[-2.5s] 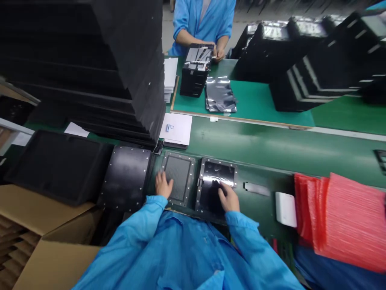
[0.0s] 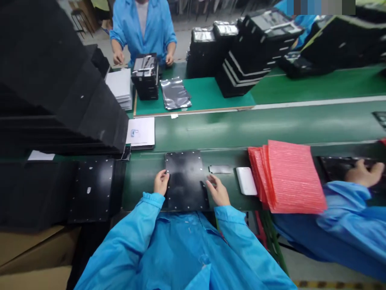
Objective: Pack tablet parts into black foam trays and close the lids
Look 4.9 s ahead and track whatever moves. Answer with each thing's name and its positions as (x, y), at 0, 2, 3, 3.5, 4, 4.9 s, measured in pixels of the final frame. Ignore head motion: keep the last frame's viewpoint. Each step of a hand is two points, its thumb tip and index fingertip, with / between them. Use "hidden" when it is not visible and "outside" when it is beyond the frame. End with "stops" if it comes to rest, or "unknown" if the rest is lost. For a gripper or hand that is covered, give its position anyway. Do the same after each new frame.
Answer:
black hinged pressing jig: (186, 180) (178, 185) (187, 179) (187, 179) (187, 179) hidden
glossy black tablet screen: hidden (184, 183) (8, 199) (37, 198) (28, 195) outside
black foam tray: (33, 193) (33, 193) (33, 193) (33, 193) (22, 197) outside
left hand: (168, 173)/(166, 170) (162, 186)/(157, 171) outside (66, 184)/(60, 184) (47, 206)/(44, 201) outside
right hand: (206, 179)/(207, 174) (191, 174)/(193, 176) (181, 180)/(177, 178) (157, 194)/(159, 191) (172, 195)/(171, 193) (43, 222)/(45, 218)

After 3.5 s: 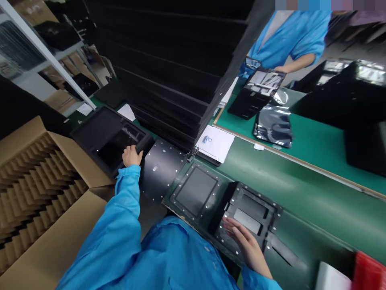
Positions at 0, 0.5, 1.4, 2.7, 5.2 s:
glossy black tablet screen: (119, 147) (120, 144) (7, 237) (30, 238) (30, 238)
black foam tray: (110, 139) (112, 140) outside (6, 266) (6, 266)
black and silver tablet frame: hidden hidden (87, 132) (106, 129) outside
black and silver tablet frame: hidden hidden (115, 148) (116, 137) hidden
left hand: (140, 150)/(134, 146) (126, 160)/(125, 154) (38, 244)/(38, 247) (97, 135)/(91, 141) outside
right hand: (232, 225)/(223, 218) (248, 239)/(236, 230) (116, 170)/(115, 166) (113, 162)/(111, 161) unknown

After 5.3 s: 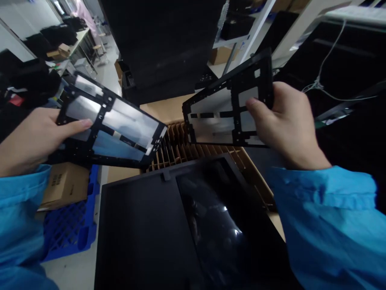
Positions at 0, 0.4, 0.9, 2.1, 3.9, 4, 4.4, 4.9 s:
glossy black tablet screen: (217, 226) (217, 226) (217, 226) (217, 226) (223, 230) (230, 232) (232, 232) (225, 229)
black foam tray: (184, 234) (184, 234) (184, 234) (184, 234) (217, 249) (221, 249) (224, 247) (223, 241)
black and silver tablet frame: (110, 125) (110, 111) (98, 115) (121, 108) hidden (167, 130) (170, 135) (169, 139)
black and silver tablet frame: (229, 106) (209, 117) (207, 113) (192, 125) hidden hidden hidden hidden
left hand: (92, 123)/(82, 127) (92, 112)/(90, 107) (73, 122)/(75, 117) (105, 108)/(100, 104) unknown
right hand: (248, 102)/(247, 103) (216, 108)/(216, 106) (220, 101)/(221, 99) (194, 112)/(193, 107) (227, 172)/(215, 159) stops

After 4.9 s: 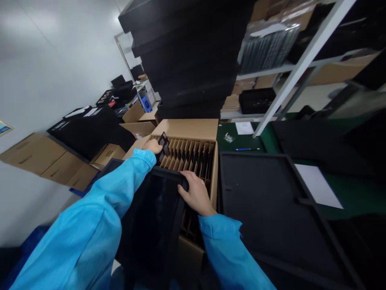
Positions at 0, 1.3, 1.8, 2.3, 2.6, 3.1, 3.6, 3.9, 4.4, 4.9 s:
glossy black tablet screen: (151, 216) (157, 205) (164, 204) stops
black foam tray: (142, 217) (136, 199) (170, 219) stops
left hand: (162, 147)/(158, 145) (118, 173)/(127, 167) unknown
right hand: (180, 185)/(178, 173) (214, 214)/(228, 210) unknown

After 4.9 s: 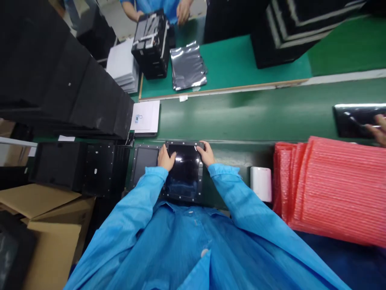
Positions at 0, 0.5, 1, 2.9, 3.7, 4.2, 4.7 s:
black hinged pressing jig: (183, 172) (186, 174) (185, 168) (169, 171) hidden hidden hidden
black hinged pressing jig with sticker: (100, 170) (100, 170) (100, 170) (112, 172) (187, 171) (185, 170) (182, 174)
left hand: (174, 155)/(169, 147) (179, 199)/(186, 196) (140, 169)/(137, 160) (108, 177)/(102, 175) (194, 184)/(191, 169) (209, 194)/(198, 169) (158, 184)/(156, 160)
right hand: (197, 146)/(198, 142) (188, 152)/(182, 150) (184, 196)/(179, 183) (122, 171)/(128, 171) (214, 175)/(219, 164) (212, 177)/(209, 171) (196, 175)/(203, 163)

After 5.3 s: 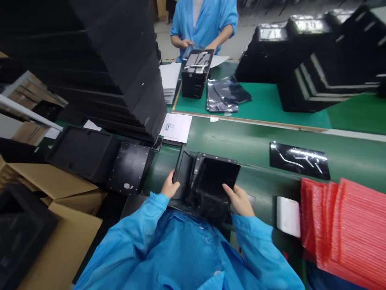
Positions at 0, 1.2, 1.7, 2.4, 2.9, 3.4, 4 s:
glossy black tablet screen: (216, 188) outside hidden hidden hidden hidden hidden
glossy black tablet screen: (299, 160) (299, 160) (299, 160) (263, 148) (244, 178) (217, 186) (207, 185)
left hand: (180, 183)/(177, 169) outside unknown
right hand: (223, 183)/(220, 186) (176, 178)/(176, 177) (230, 175)/(227, 174) (267, 146)/(269, 151) (265, 185)/(263, 178) (224, 190)/(228, 183) (226, 202)/(230, 191)

